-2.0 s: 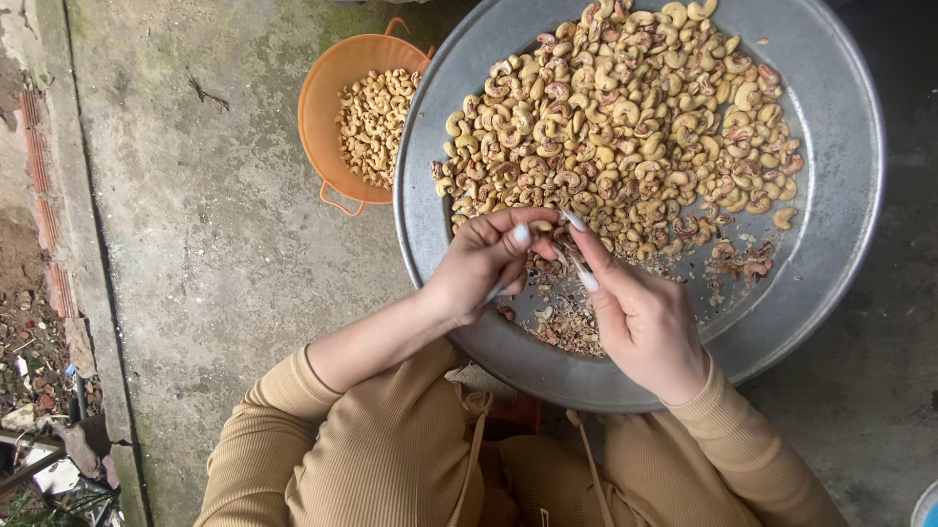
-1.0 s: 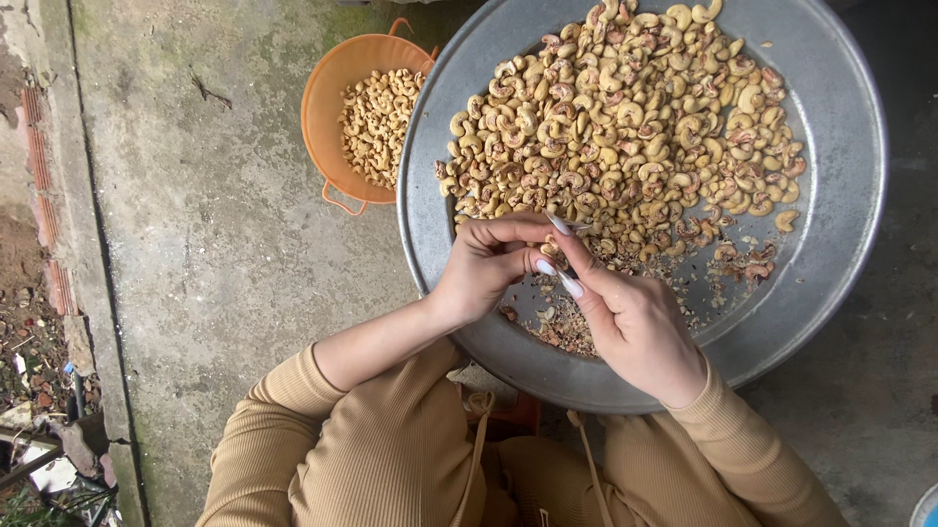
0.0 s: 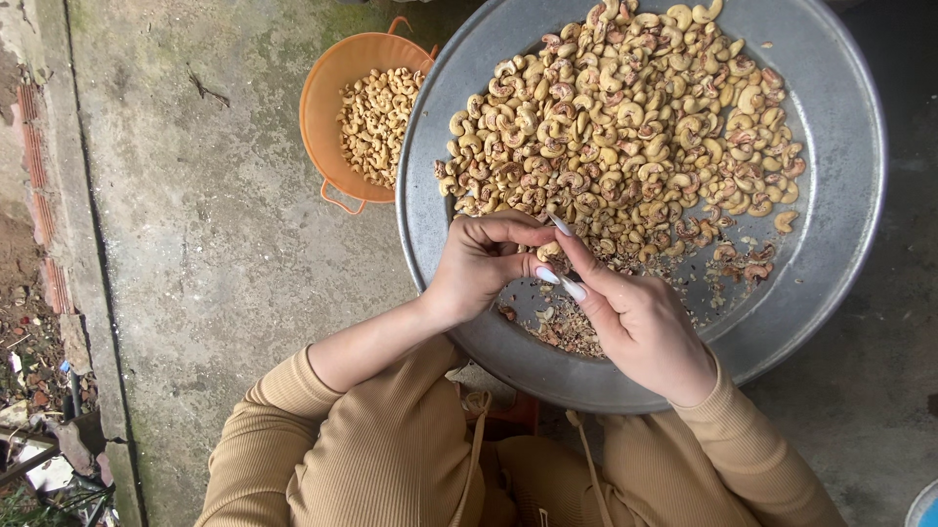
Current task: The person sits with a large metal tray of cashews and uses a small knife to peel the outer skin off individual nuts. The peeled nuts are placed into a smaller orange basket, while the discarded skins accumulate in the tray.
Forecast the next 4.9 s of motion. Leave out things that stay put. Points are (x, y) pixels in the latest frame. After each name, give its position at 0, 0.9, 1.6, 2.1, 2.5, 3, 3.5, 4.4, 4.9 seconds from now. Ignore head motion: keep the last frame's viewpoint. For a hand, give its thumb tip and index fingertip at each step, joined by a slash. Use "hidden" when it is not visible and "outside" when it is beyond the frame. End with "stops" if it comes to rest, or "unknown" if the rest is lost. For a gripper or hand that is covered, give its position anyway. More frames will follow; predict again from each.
right hand: (590, 289)/(560, 239) (586, 284)/(557, 234) (588, 277)/(565, 226) (589, 275)/(564, 224) (596, 273)/(570, 229) (600, 271)/(573, 234) (597, 275)/(574, 233) stops

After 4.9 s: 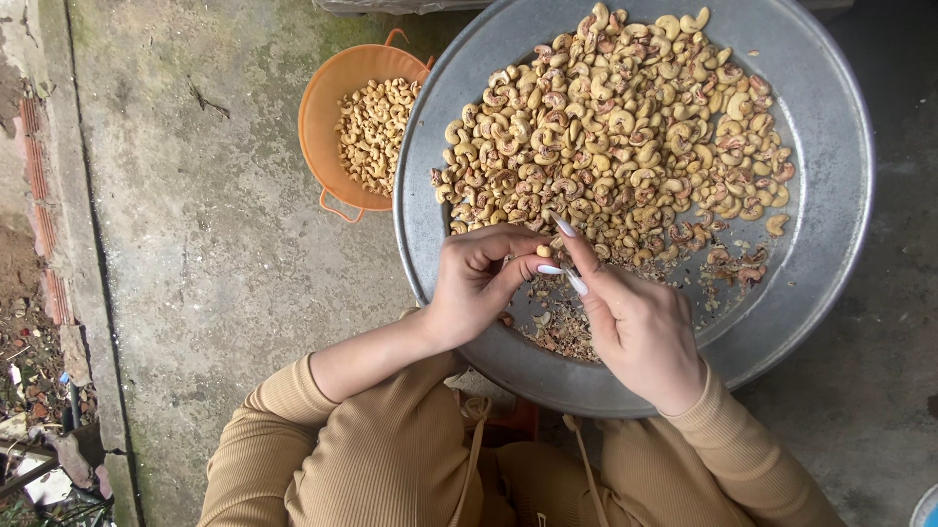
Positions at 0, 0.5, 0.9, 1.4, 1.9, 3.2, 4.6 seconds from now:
small peeling knife: (564, 259) (564, 261) (568, 263) (570, 259) (605, 261) (619, 278) (572, 284)
left hand: (550, 259)/(551, 249) (554, 260)/(553, 251) (540, 249)/(545, 243) (549, 261)/(555, 248) (320, 148)/(336, 138) (500, 248)/(487, 225) (555, 274)/(576, 249)
right hand: (599, 281)/(571, 234) (594, 284)/(565, 235) (597, 283)/(567, 238) (601, 278)/(569, 242) (610, 279)/(592, 224) (626, 296)/(612, 244) (585, 301)/(567, 244)

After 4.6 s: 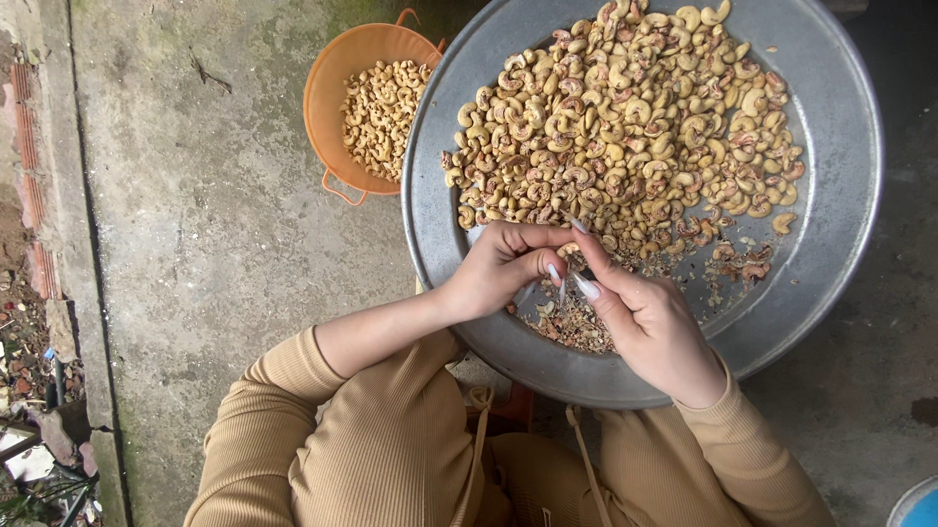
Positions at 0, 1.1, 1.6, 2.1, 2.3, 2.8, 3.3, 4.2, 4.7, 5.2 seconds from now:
small peeling knife: (580, 272) (575, 263) (571, 255) (572, 261) (573, 256) (571, 261) (571, 258) (616, 253) (613, 255) (560, 267)
cashew nut: (569, 250) (561, 247) (558, 243) (557, 246) (553, 234) (556, 248) (557, 246) (536, 217) hidden hidden
left hand: (565, 262)/(586, 238) (563, 263)/(577, 237) (556, 254)/(575, 227) (559, 267)/(570, 240) (553, 255)/(562, 231) (561, 269)/(570, 242) (554, 256)/(570, 228) (526, 215)/(561, 216) (503, 193)/(530, 193) (517, 220)/(555, 212)
right hand: (593, 290)/(578, 233) (594, 278)/(578, 237) (586, 271)/(573, 228) (590, 267)/(569, 232) (590, 279)/(574, 226) (589, 269)/(573, 235) (604, 269)/(574, 224) (639, 275)/(627, 221) (643, 273)/(628, 221) (587, 285)/(562, 242)

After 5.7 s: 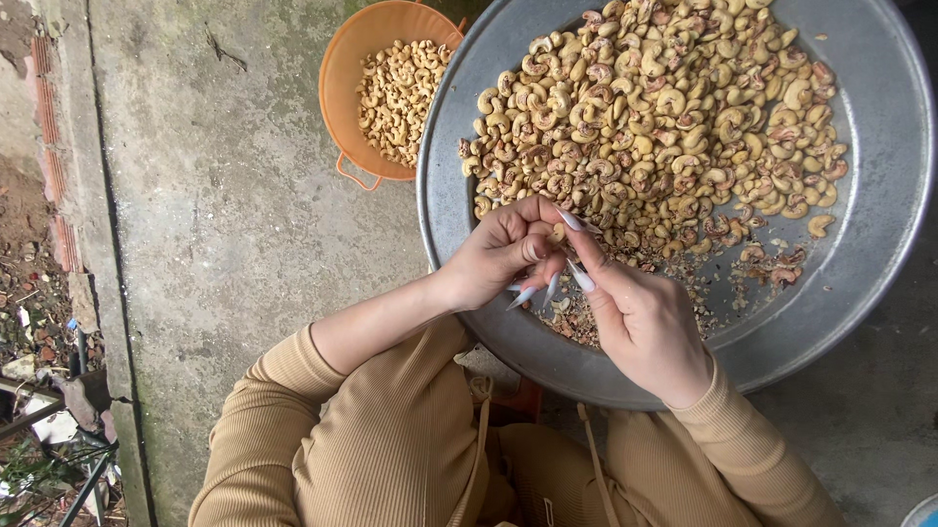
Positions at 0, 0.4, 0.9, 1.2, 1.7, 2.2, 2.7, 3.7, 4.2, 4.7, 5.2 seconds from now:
small peeling knife: (573, 261) (579, 257) (663, 257) (664, 261) (640, 262) (631, 263) (608, 261) (580, 248) (580, 243) (577, 253) (582, 244)
cashew nut: hidden hidden hidden hidden hidden hidden (549, 217) (570, 234) stops
left hand: (544, 243)/(568, 228) (561, 269)/(576, 253) (574, 240)/(561, 211) (536, 190)/(542, 197) (463, 198)/(475, 200) (505, 204)/(515, 192) (543, 229)/(560, 212) (577, 251)/(585, 221) (586, 248)/(587, 220) (575, 247)/(581, 221) (578, 250)/(579, 222)
right hand: (595, 273)/(566, 225) (609, 265)/(573, 219) (663, 276)/(665, 219) (663, 278)/(662, 224) (644, 278)/(638, 224) (637, 283)/(628, 230) (617, 286)/(608, 230) (606, 265)/(587, 218) (610, 249)/(582, 206) (605, 274)/(587, 218) (608, 261)/(580, 218)

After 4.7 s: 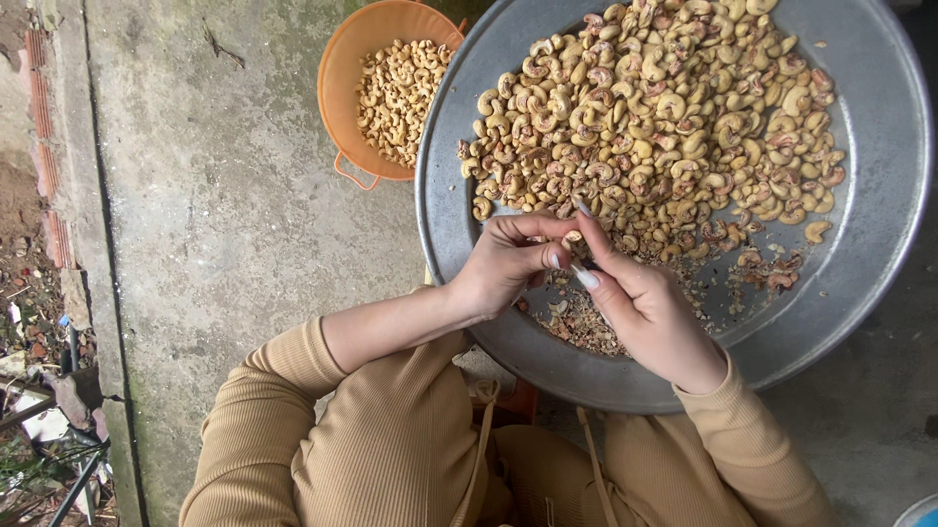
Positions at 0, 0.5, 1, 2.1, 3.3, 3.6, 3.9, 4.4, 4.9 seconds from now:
small peeling knife: (577, 258) (583, 248) (582, 247) (565, 213) (560, 230) (544, 199) (561, 223) (561, 220) (560, 230)
cashew nut: (572, 237) (570, 233) (567, 233) (556, 202) (554, 209) (542, 209) (550, 209) stops
left hand: (576, 252)/(581, 225) (579, 255)/(580, 226) (585, 251)/(582, 223) (564, 211)/(566, 194) (554, 218)/(563, 198) (541, 213)/(553, 197) (545, 215)/(558, 202) stops
right hand: (605, 279)/(588, 223) (609, 266)/(581, 222) (607, 262)/(579, 218) (597, 230)/(568, 186) (576, 245)/(547, 184) (591, 240)/(554, 190) (590, 235)/(555, 177) (599, 235)/(563, 192) (591, 246)/(563, 192)

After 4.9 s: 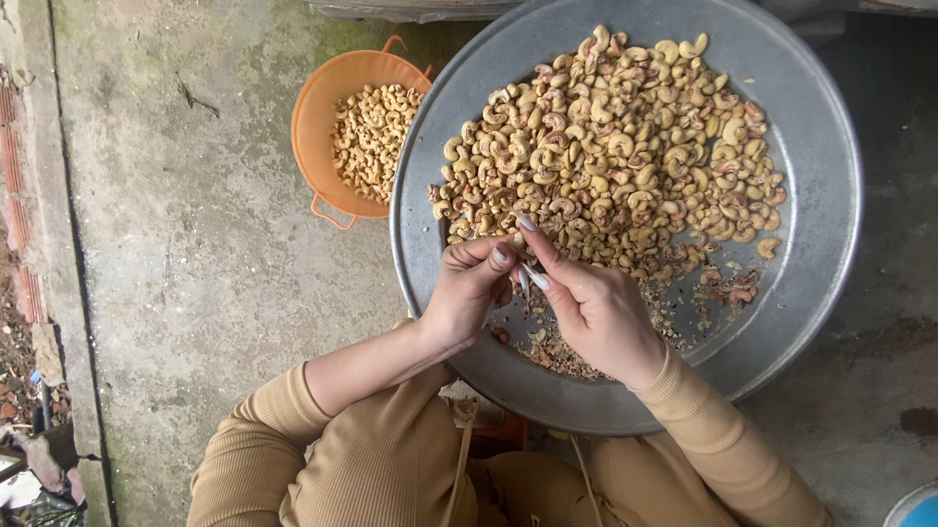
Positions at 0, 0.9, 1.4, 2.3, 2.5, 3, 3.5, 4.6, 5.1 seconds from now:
small peeling knife: (526, 263) (598, 251) (535, 273) (539, 283) (537, 283) (536, 287) (542, 293) (543, 300) (545, 284)
cashew nut: hidden hidden (516, 253) (526, 258) (525, 260) (524, 265) (526, 267) (526, 276) (519, 258)
left hand: (508, 245)/(526, 240) (512, 243)/(524, 225) (502, 242)/(523, 243) (534, 269)/(535, 243) (532, 269)/(534, 246) (532, 278)/(535, 256) (530, 280)/(538, 258) (531, 285)/(537, 263) (522, 272)/(534, 251)
right hand: (557, 276)/(526, 228) (602, 256)/(606, 185) (560, 289)/(535, 243) (563, 293)/(533, 254) (563, 294)/(531, 253) (562, 289)/(530, 249) (564, 295)/(530, 258) (571, 307)/(532, 268) (574, 292)/(538, 255)

